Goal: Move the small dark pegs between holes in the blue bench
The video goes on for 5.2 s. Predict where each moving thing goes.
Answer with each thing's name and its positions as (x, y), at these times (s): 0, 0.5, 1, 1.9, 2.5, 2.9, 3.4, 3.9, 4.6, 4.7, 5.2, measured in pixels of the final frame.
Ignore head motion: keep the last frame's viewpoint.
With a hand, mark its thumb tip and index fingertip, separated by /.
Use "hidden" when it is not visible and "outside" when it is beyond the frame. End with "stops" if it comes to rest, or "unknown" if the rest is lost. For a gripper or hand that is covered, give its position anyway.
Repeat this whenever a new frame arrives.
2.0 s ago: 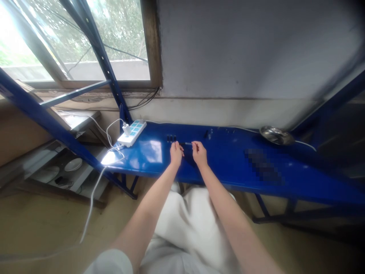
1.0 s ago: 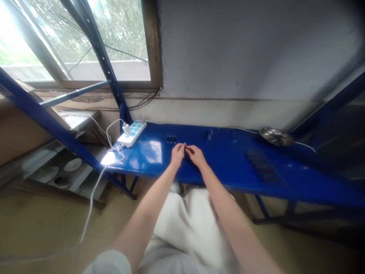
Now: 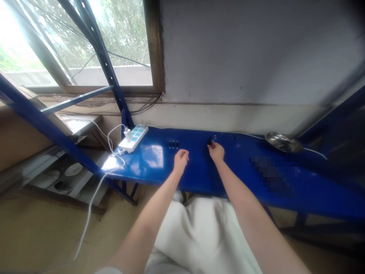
small dark peg with clear tip: (177, 145) (177, 145) (177, 145) (177, 145) (183, 148) (188, 151) (190, 153) (191, 151) (187, 154) stops
left hand: (188, 153)/(189, 154) (188, 153)/(189, 155) (187, 153)/(187, 154) (186, 153)/(186, 149) (182, 147)/(177, 139) (182, 148)/(185, 149) (186, 150)/(187, 151) (180, 149)/(182, 150) (184, 150)/(187, 151) stops
right hand: (209, 146)/(209, 147) (209, 146)/(210, 147) (211, 146)/(214, 147) (203, 147)/(202, 145) (199, 150)/(197, 148) (197, 149)/(197, 149) (193, 151)/(194, 158) (198, 150)/(196, 152) (189, 155)/(189, 157) stops

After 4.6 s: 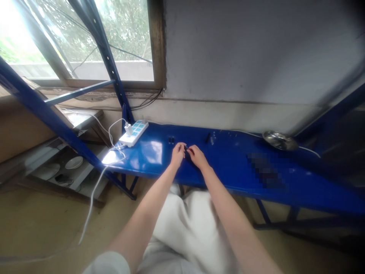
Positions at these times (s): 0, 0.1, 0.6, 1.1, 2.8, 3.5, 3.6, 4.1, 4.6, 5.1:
small dark peg with clear tip: (186, 148) (186, 148) (187, 149) (204, 145) (207, 141) stops
small dark peg with clear tip: (173, 140) (173, 140) (173, 140) (173, 140) (173, 140) (173, 140) (174, 141) (181, 145) (189, 149) (186, 149)
left hand: (184, 145)/(186, 146) (183, 144)/(186, 146) (185, 145)/(187, 147) (184, 146)/(185, 147) (186, 148)/(186, 149) (182, 147)/(178, 136) (180, 144)/(175, 134) (180, 143)/(182, 142) (186, 145)/(187, 148) (181, 143)/(182, 146)
right hand: (188, 150)/(187, 152) (189, 149)/(188, 151) (188, 151)/(186, 152) (202, 144)/(202, 144) unknown

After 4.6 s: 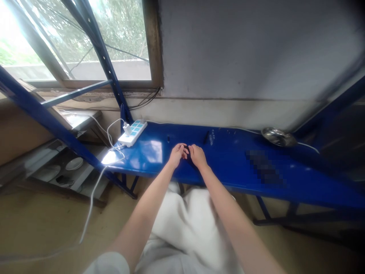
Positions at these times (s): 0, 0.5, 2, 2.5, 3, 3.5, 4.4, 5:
small dark peg with clear tip: (187, 148) (184, 148) (189, 148) (205, 143) stops
small dark peg with clear tip: (168, 139) (168, 139) (168, 139) (168, 139) (168, 139) (168, 139) (168, 139) (176, 144)
left hand: (184, 144)/(186, 146) (180, 142)/(181, 145) (184, 146)/(185, 148) (185, 147)/(185, 148) (186, 147)/(185, 149) (186, 147)/(185, 149) (171, 144)/(166, 137) (169, 140)/(171, 135)
right hand: (190, 146)/(190, 153) (189, 148)/(186, 148) (189, 147)/(189, 147) (204, 145)/(205, 146) (205, 146)/(206, 146) (209, 145)/(211, 149) (193, 142)/(191, 141) (191, 146)/(188, 144)

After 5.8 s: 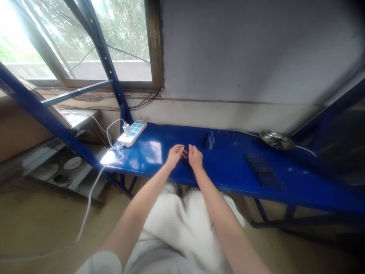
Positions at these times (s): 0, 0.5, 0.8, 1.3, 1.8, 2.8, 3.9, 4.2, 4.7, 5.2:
small dark peg with clear tip: (186, 151) (188, 145) (182, 148) (181, 150) (196, 149) (204, 147) (188, 142) (181, 140) (179, 141) (184, 142)
left hand: (184, 148)/(185, 148) (181, 147)/(180, 149) (182, 148)/(181, 150) (179, 147)/(180, 149) (181, 150)/(182, 151) (191, 157)/(194, 147) (190, 143)/(190, 140) (183, 139)/(184, 138) (182, 142)/(181, 141) (184, 144)/(184, 143)
right hand: (190, 146)/(188, 152) (194, 145)/(191, 148) (184, 150)/(182, 151) (182, 153)/(180, 153) (193, 147)/(193, 148) (209, 151)/(211, 150) (203, 149)/(203, 152) (191, 145)/(192, 150) (193, 144)/(191, 148) (187, 144)/(186, 148)

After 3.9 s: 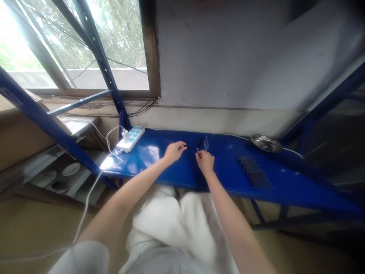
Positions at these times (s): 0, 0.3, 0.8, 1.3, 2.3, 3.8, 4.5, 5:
small dark peg with clear tip: (184, 147) (177, 145) (175, 146) (180, 147) (163, 147) stops
left hand: (186, 148)/(186, 145) (179, 145)/(179, 143) (177, 147)/(177, 146) (180, 149)/(180, 148) (164, 149)/(164, 150) (195, 152)/(199, 146) (193, 147)/(192, 147) (188, 147)/(188, 147)
right hand: (198, 153)/(198, 156) (187, 150)/(188, 155) (188, 149)/(187, 153) (183, 149)/(182, 152) (188, 155)/(186, 152) (206, 152)/(207, 152) (201, 152)/(201, 153) (197, 153)/(197, 154)

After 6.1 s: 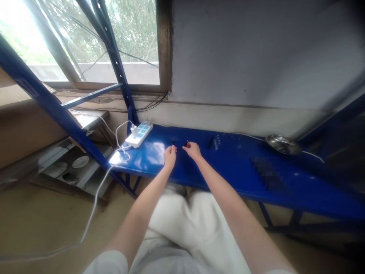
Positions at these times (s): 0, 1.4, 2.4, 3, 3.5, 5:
small dark peg with clear tip: (175, 149) (180, 143) stops
left hand: (173, 146)/(177, 150) (192, 150)/(194, 151) (207, 146)/(208, 146) (206, 145)/(206, 144) (205, 145)/(206, 144) (181, 141)/(181, 140)
right hand: (184, 147)/(185, 148) (220, 153)/(219, 153) (216, 149)/(216, 149) (213, 149)/(212, 149) (210, 150)/(208, 150) (208, 150)/(207, 151)

